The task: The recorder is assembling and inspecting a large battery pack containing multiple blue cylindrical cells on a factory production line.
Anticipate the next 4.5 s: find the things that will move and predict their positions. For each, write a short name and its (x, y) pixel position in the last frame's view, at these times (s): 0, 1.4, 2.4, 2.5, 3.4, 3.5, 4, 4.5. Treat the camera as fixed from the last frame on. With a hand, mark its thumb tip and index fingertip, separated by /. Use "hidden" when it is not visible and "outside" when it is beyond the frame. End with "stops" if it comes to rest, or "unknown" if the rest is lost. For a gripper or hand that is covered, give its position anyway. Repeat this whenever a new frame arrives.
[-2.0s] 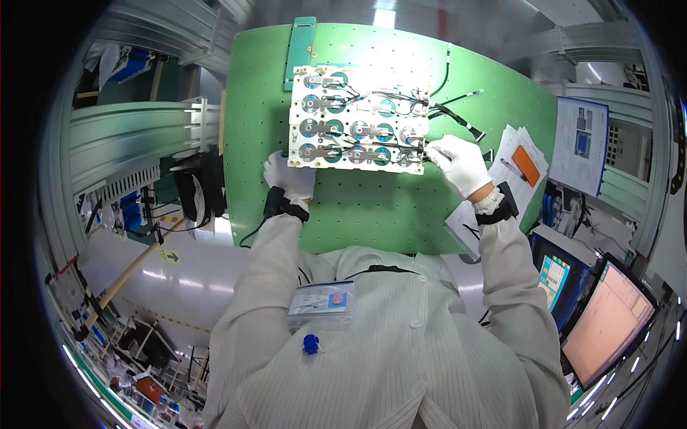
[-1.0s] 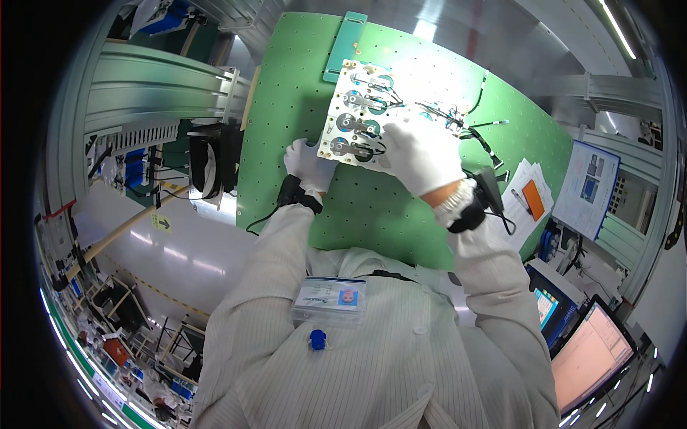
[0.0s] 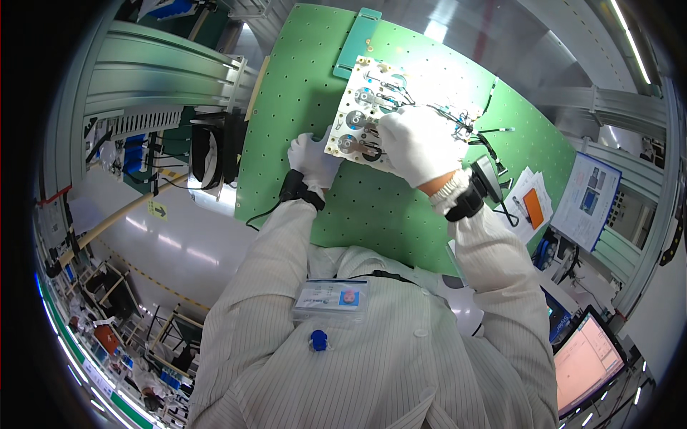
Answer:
left hand: (342, 148)/(314, 136) (341, 148)/(329, 125) (325, 145)/(312, 141) (330, 146)/(312, 137) (328, 147)/(306, 135) (325, 148)/(305, 137) (325, 144)/(312, 140) (330, 147)/(316, 138)
right hand: (392, 130)/(394, 133) (378, 153)/(380, 157) (434, 183)/(437, 177) (435, 183)/(438, 175) (417, 166)/(417, 166) (419, 157)/(419, 156) (422, 146)/(424, 145) (423, 145)/(424, 149)

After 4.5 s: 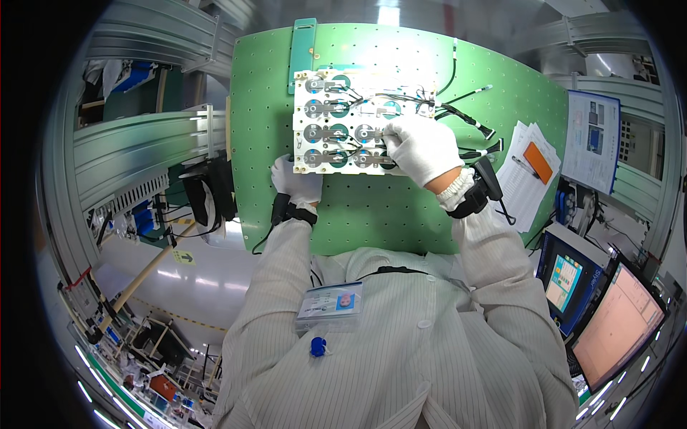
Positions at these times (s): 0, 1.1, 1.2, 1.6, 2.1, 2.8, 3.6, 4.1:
right hand: (389, 135)/(392, 138) (396, 116)/(396, 114) (396, 119)/(399, 121) (396, 116)/(396, 120) (404, 98)/(403, 90) (443, 155)/(444, 148) (399, 143)/(404, 123) (404, 183)/(414, 182)

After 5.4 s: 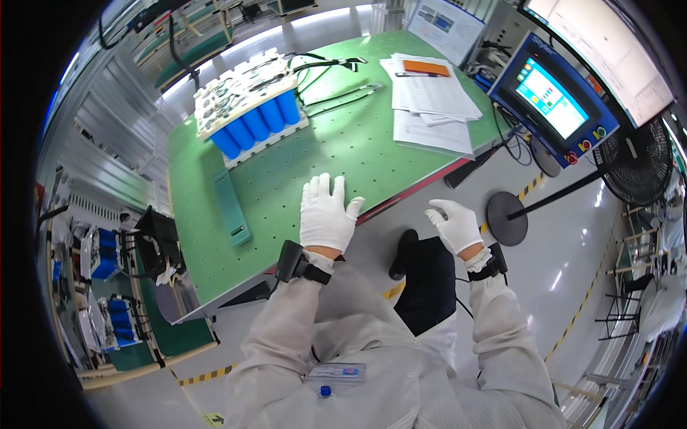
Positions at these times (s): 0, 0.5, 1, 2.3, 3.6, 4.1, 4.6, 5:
black and clear pen: (414, 75) (414, 75) (414, 75) (414, 75) (448, 95) stops
left hand: (358, 201)/(339, 178) (358, 201)/(341, 179) (354, 202)/(341, 184) (422, 155)/(421, 144) (411, 151)/(422, 148) stops
right hand: (430, 214)/(433, 205) (469, 196)/(472, 191) (497, 144)/(503, 141) (439, 80)/(437, 79) (433, 92)/(433, 95) stops

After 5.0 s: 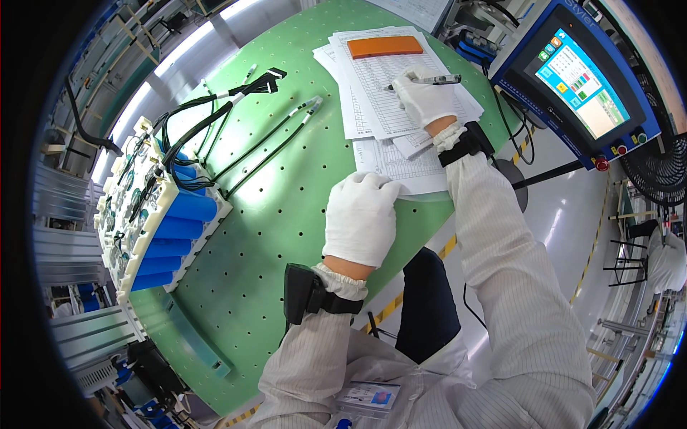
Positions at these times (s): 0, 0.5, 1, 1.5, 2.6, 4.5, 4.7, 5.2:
black and clear pen: (425, 83) (437, 80) (440, 77) (417, 104) stops
left hand: (384, 201)/(400, 191) (386, 200)/(401, 191) (387, 201)/(399, 191) (376, 196)/(393, 188) (434, 239)/(434, 224) (400, 355)/(397, 347) (397, 347)/(394, 340) (400, 335)/(393, 328)
right hand: (391, 83)/(400, 87) (407, 78)/(411, 84) (410, 79)/(413, 78) (468, 103)/(468, 98) (519, 298)/(520, 291) (479, 326)/(507, 319) (476, 318)/(500, 311) (475, 311)/(497, 303)

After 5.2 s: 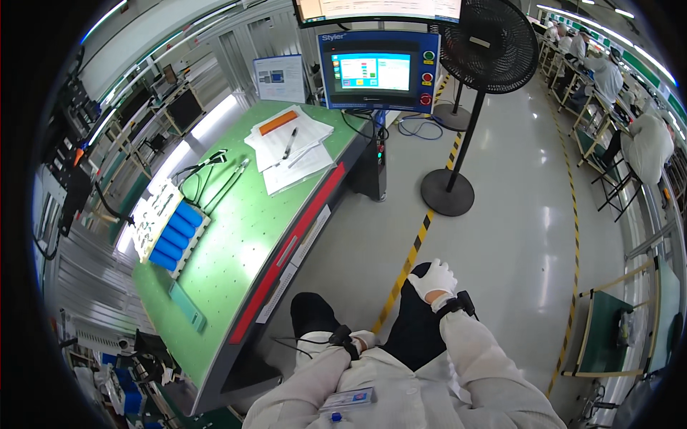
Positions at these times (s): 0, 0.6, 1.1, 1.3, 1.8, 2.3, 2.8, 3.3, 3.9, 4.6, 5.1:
right hand: (416, 276)/(440, 264) (411, 272)/(431, 263) (413, 268)/(430, 266) (420, 267)/(436, 266) (411, 268)/(427, 267) (412, 267)/(427, 265) (411, 268)/(427, 266) (411, 267)/(427, 265) (412, 268)/(426, 266) (414, 268)/(431, 263) (415, 269)/(432, 264)

